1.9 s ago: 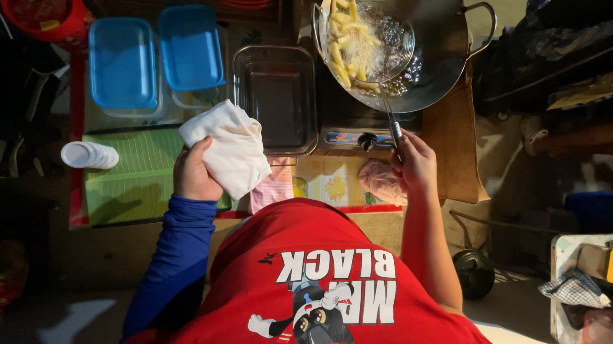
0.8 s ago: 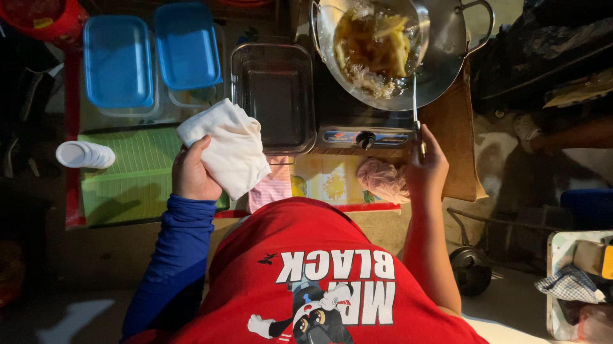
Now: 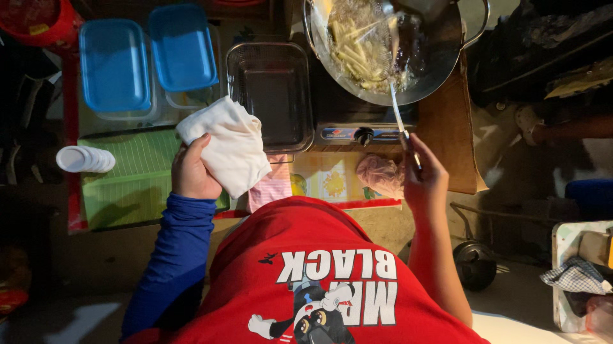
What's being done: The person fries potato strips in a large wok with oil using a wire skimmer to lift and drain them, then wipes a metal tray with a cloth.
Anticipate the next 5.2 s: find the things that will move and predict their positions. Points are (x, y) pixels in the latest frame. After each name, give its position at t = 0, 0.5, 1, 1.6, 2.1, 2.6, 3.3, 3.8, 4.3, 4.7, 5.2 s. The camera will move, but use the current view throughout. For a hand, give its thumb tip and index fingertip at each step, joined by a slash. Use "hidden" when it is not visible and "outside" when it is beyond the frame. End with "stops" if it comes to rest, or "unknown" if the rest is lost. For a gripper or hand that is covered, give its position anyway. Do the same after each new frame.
wire skimmer: (385, 54) (415, 53) (444, 46) (395, 48) (399, 47) (400, 45) (409, 58) (443, 47) (390, 55) (388, 51) (411, 50)
bunch of potato strips: (358, 46) (380, 50) (367, 49) (362, 43) (366, 40) (356, 52) (375, 52) (367, 51) (361, 42) (357, 40) (386, 38)
right hand: (408, 154)/(413, 136) (431, 145)/(438, 130) (443, 136)/(450, 122) (417, 133)/(410, 123) (412, 142)/(419, 124) (424, 151)/(430, 134) (431, 148)/(438, 134) (445, 139)/(452, 124) (416, 137)/(407, 127) (419, 138)/(409, 127) (413, 139)/(421, 124)

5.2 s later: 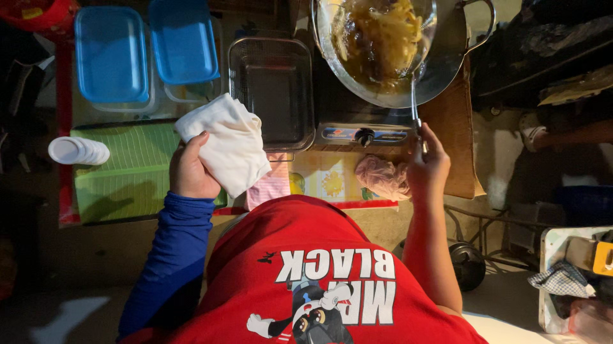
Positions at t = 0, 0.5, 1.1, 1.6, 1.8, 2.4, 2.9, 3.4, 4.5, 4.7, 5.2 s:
wire skimmer: (416, 50) (392, 47) (381, 53) (444, 45) (452, 44) (390, 52) (409, 49) (405, 50) (394, 53) (428, 51) (443, 46)
bunch of potato strips: (391, 36) (357, 41) (362, 45) (373, 46) (373, 46) (359, 41) (380, 39) (371, 40) (369, 46) (381, 48) (369, 48)
right hand: (414, 139)/(422, 124) (411, 150)/(419, 131) (403, 149)/(408, 133) (442, 138)/(451, 123) (446, 137)/(455, 122) (414, 137)/(406, 126) (426, 138)/(423, 126) (414, 147)/(423, 126) (415, 146)/(422, 129) (430, 142)/(440, 126) (439, 138)/(446, 124)

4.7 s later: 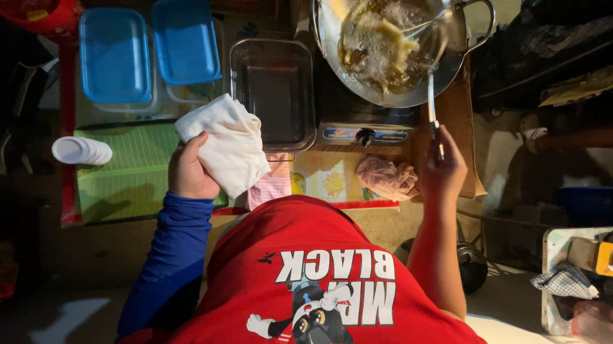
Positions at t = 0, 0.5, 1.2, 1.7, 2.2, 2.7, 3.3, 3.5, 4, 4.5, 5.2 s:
wire skimmer: (429, 52) (444, 46) (388, 53) (414, 49) (397, 45) (377, 52) (448, 45) (459, 41) (410, 51) (374, 51) (424, 46)
bunch of potato strips: (381, 48) (369, 49) (357, 42) (391, 39) (357, 51) (364, 46) (378, 48) (378, 48) (373, 45) (350, 40) (400, 36)
right hand: (430, 142)/(441, 126) (439, 138)/(446, 124) (417, 136)/(408, 126) (417, 140)/(425, 123) (416, 149)/(424, 130) (409, 152)/(413, 136) (449, 137)/(458, 124) (451, 134)/(460, 118) (423, 134)/(419, 125) (412, 139)/(402, 127) (421, 135)/(432, 121)

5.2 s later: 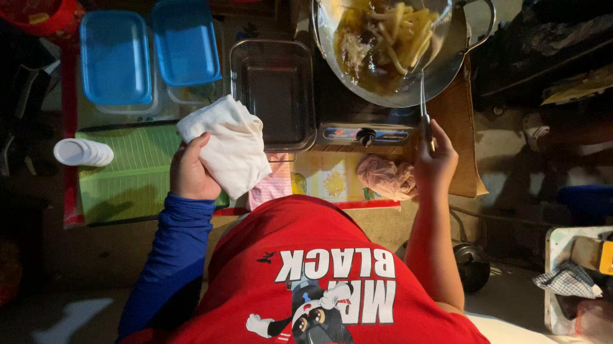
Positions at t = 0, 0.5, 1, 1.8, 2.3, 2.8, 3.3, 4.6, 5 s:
wire skimmer: (423, 46) (399, 43) (379, 51) (454, 43) (399, 51) (392, 59) (392, 58) (394, 27) (381, 19)
white cloth: (228, 144) (228, 146) (230, 145) (228, 146) (227, 146) (226, 147) (227, 146) outside outside
bunch of potato strips: (398, 36) (359, 41) (364, 44) (372, 47) (368, 46) (365, 46) (367, 45) (366, 33) (368, 33)
left hand: (204, 136)/(209, 121) (203, 137)/(208, 121) (206, 137)/(214, 122) (204, 138)/(210, 122) (203, 138)/(212, 124) (202, 138)/(209, 124) (203, 139)/(209, 124) (313, 9)/outside (316, 10)/outside
right hand: (421, 135)/(432, 120) (420, 147)/(429, 128) (405, 151)/(413, 133) (446, 133)/(458, 118) (413, 135)/(413, 125) (425, 134)/(421, 125) (424, 132)/(419, 122) (400, 130)/(410, 107) (400, 131)/(406, 108)

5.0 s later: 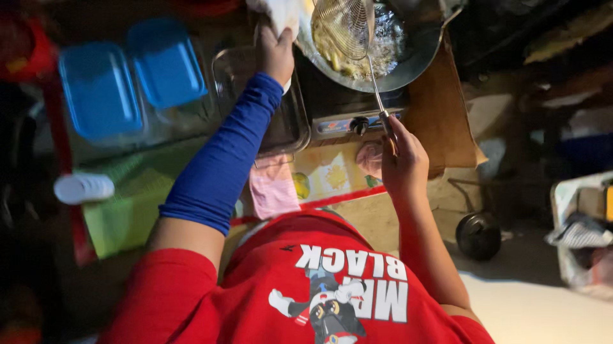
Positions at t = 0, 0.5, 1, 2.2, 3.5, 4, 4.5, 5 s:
wire skimmer: (352, 36) (351, 48) (402, 24) (320, 54) (343, 47) (354, 40) (394, 35) (331, 51)
white cloth: (281, 16) (245, 27) (233, 32) (226, 22) (225, 25) stops
bunch of potato strips: (343, 46) (331, 46) (316, 62) (296, 44) (319, 33) (320, 48) (319, 52) (302, 44)
left hand: (287, 28)/(278, 14) (251, 34)/(241, 26) (242, 42)/(229, 27) (240, 42)/(234, 38) stops
right hand: (388, 141)/(391, 119) (416, 142)/(415, 121) (432, 115)/(437, 95) (364, 138)/(358, 127) (376, 142)/(383, 124) (397, 145)/(400, 124) (407, 140)/(415, 120) (359, 140)/(358, 125)

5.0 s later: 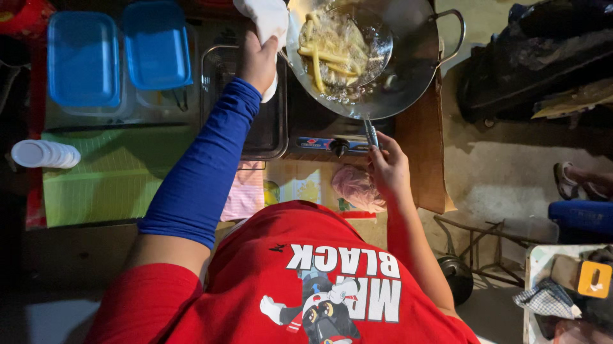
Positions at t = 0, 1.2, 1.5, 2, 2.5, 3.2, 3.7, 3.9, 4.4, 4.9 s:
wire skimmer: (360, 59) (372, 54) (374, 51) (354, 64) (428, 50) (369, 56) (387, 54) (411, 56) (375, 47) (429, 43)
bunch of potato strips: (332, 50) (332, 50) (337, 63) (337, 57) (352, 56) (338, 48) (361, 49) (396, 47) (347, 52) (353, 52)
right hand: (372, 148)/(373, 134) (395, 165)/(402, 142) (395, 170)/(402, 145) (395, 170)/(396, 145) (432, 153)/(442, 134) (382, 146)/(383, 130) (404, 154)/(410, 137) (413, 156)/(424, 137) (403, 164)/(408, 139) (431, 140)/(439, 122)

